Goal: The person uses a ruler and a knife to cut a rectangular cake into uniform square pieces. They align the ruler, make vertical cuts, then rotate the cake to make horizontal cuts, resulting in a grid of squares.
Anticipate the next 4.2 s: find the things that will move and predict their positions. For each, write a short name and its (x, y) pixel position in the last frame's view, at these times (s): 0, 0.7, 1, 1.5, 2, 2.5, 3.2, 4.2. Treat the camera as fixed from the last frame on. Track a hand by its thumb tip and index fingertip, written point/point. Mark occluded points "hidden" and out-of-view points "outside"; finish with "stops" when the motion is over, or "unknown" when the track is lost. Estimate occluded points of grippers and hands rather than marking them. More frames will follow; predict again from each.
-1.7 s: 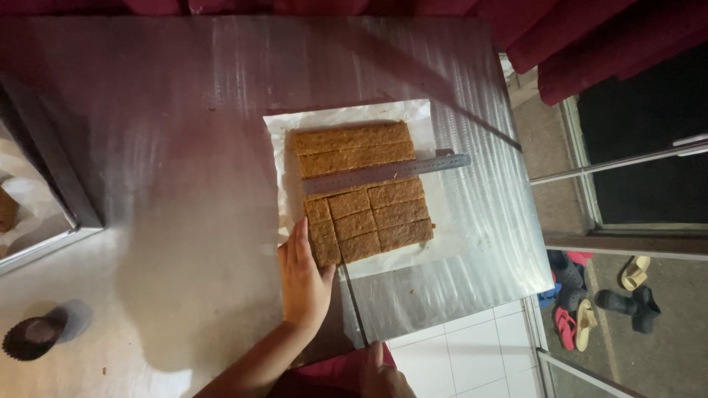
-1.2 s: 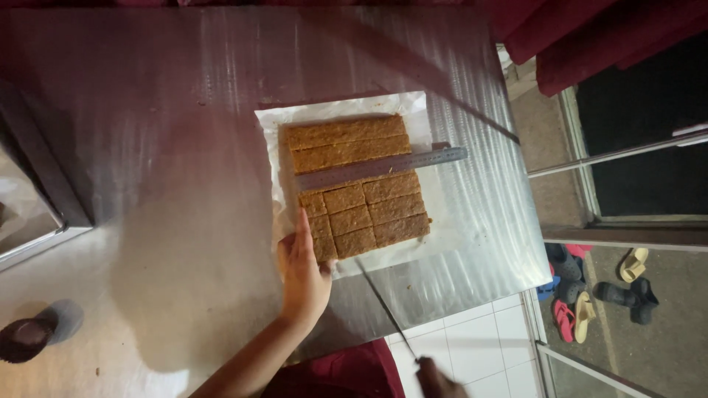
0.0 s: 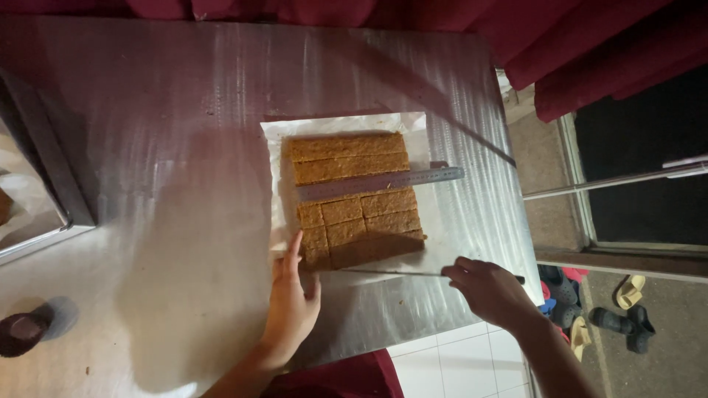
long knife with black handle: (420, 274) (405, 287) (364, 285) (358, 276) stops
left hand: (317, 280)/(297, 230) (352, 270)/(310, 213) (350, 272)/(307, 216) (342, 271)/(297, 217) stops
right hand: (455, 283)/(446, 274) (417, 345)/(418, 326) (370, 345)/(380, 305) (361, 339)/(374, 299) (361, 342)/(373, 300) (363, 339)/(376, 294) (374, 338)/(377, 286) (370, 341)/(376, 292)

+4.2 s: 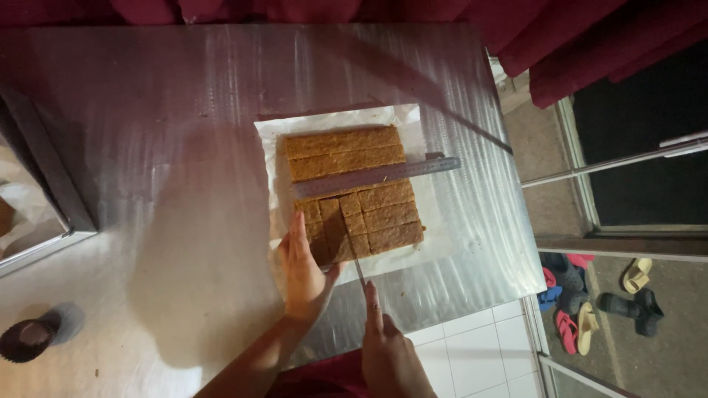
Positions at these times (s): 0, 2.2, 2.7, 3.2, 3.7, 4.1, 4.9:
long knife with black handle: (358, 268) (371, 310) (406, 294) (451, 274) (465, 266) (408, 247) (391, 259)
left hand: (341, 264)/(296, 213) (352, 260)/(302, 212) (367, 269)/(324, 209) (358, 262)/(343, 202) (370, 285)/(366, 268) (375, 277)/(370, 262) (373, 252)/(353, 224)
right hand: (371, 333)/(375, 284) (399, 395)/(397, 369) unknown

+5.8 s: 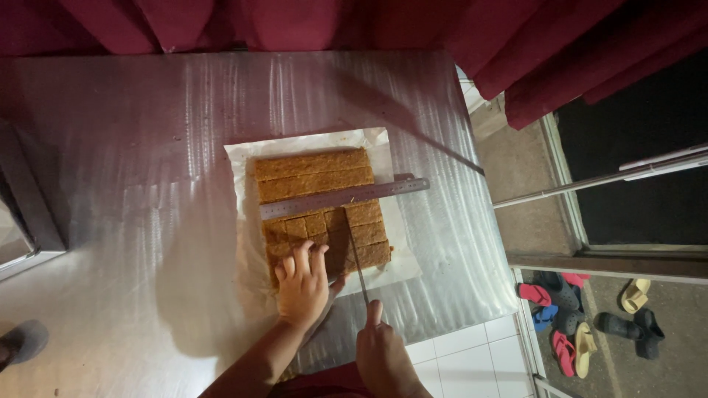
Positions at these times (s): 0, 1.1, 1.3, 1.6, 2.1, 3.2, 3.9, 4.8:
long knife with black handle: (361, 279) (359, 278) (359, 278) (359, 280) (358, 284) hidden (398, 292) (386, 273)
left hand: (347, 275)/(321, 245) (349, 275)/(326, 241) (349, 275)/(327, 242) (347, 277)/(327, 241) (344, 276)/(325, 241) (368, 277)/(347, 237) (370, 266)/(346, 231) (376, 266)/(343, 234)
right hand: (364, 337)/(372, 320) (369, 331)/(379, 299) (367, 332)/(379, 303) (365, 344)/(376, 333) (364, 328)/(371, 313) unknown

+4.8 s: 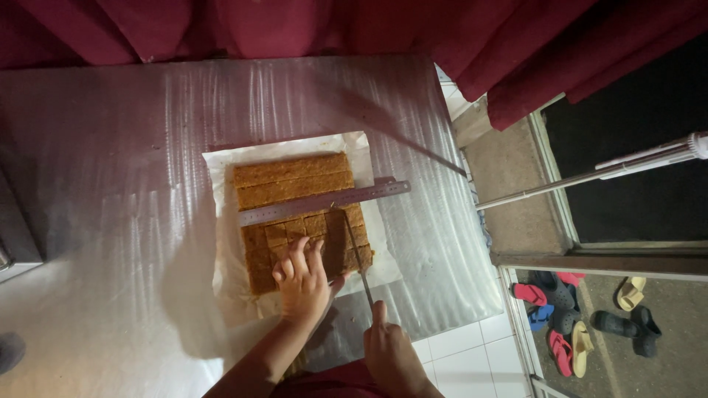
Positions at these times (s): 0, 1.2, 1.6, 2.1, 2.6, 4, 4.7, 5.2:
long knife with black handle: (364, 279) (360, 276) (361, 283) (358, 286) (360, 291) (416, 250) (386, 125) (284, 103)
steel ruler: (325, 201) (325, 201) (325, 201) (325, 201) (325, 201) (325, 201) (303, 202) (290, 222)
brown cake slab on parchment paper: (301, 220) (301, 220) (301, 220) (301, 220) (301, 220) (304, 223) (304, 226) (314, 237)
left hand: (351, 272)/(317, 241) (354, 274)/(323, 237) (352, 274)/(324, 237) (350, 274)/(325, 236) (348, 282)/(335, 226) (232, 157)/(221, 148) (212, 273)/(206, 272) unknown
right hand: (371, 336)/(380, 319) (374, 322)/(375, 307) (371, 335)/(377, 317) (367, 338)/(373, 324) (368, 330)/(374, 313) (383, 270)/(397, 267) (387, 167)/(393, 140) (324, 142)/(320, 119)

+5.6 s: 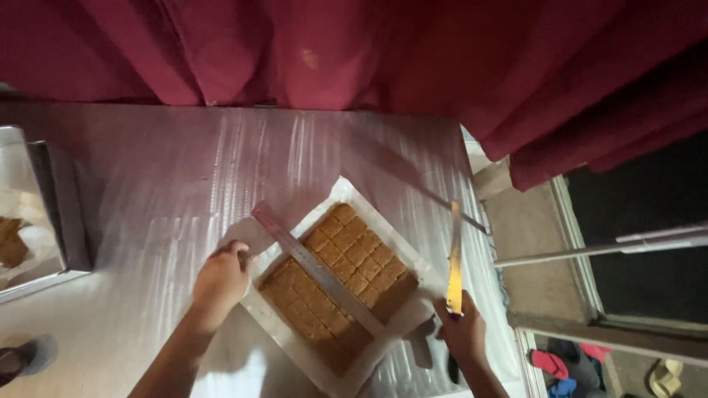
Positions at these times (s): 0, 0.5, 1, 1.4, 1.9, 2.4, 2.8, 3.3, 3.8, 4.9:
long knife with black handle: (455, 282) (460, 237) (418, 188) (467, 322) (369, 364) (364, 363) (418, 344) (406, 308) (422, 300) (389, 219)
steel ruler: (315, 269) (316, 281) (309, 299) (313, 304) (257, 291) (272, 313) (266, 311) (267, 337) (273, 320) (273, 320)
left hand: (252, 256)/(244, 248) (248, 293)/(251, 292) (259, 346)/(249, 344) (278, 315)/(276, 295) (265, 350)/(261, 347) (288, 375)/(269, 362) (283, 328)/(261, 293) (279, 260)/(269, 232) (285, 264)/(273, 232) (275, 269)/(269, 241)
right hand: (435, 302)/(445, 302) (435, 265)/(448, 259) (414, 227)/(428, 219) (460, 355)/(466, 359) outside outside/(374, 397) (418, 390)/(424, 372) (413, 335)/(414, 317) (431, 333)/(431, 320) (418, 228)/(400, 221)

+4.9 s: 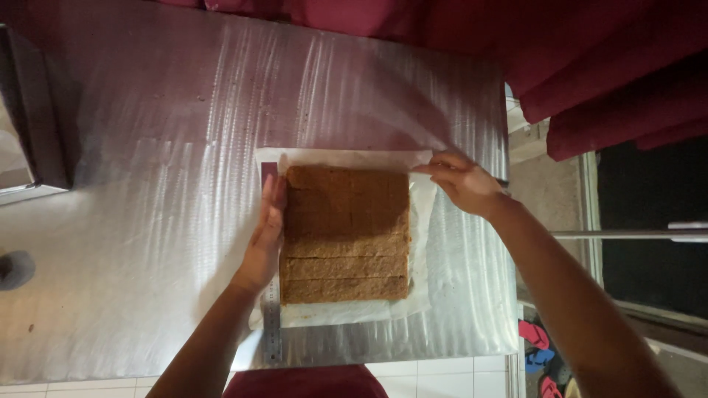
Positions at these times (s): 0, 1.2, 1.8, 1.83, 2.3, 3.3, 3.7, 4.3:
long knife with black handle: (404, 169) (363, 315) (357, 312) stops
left hand: (274, 206)/(269, 175) (299, 322)/(285, 275) (293, 325)/(283, 270) stops
right hand: (434, 182)/(416, 172) (358, 364)/(366, 356) (346, 369)/(366, 334) (346, 369)/(366, 334) (344, 370)/(369, 334) (350, 363)/(364, 353) stops

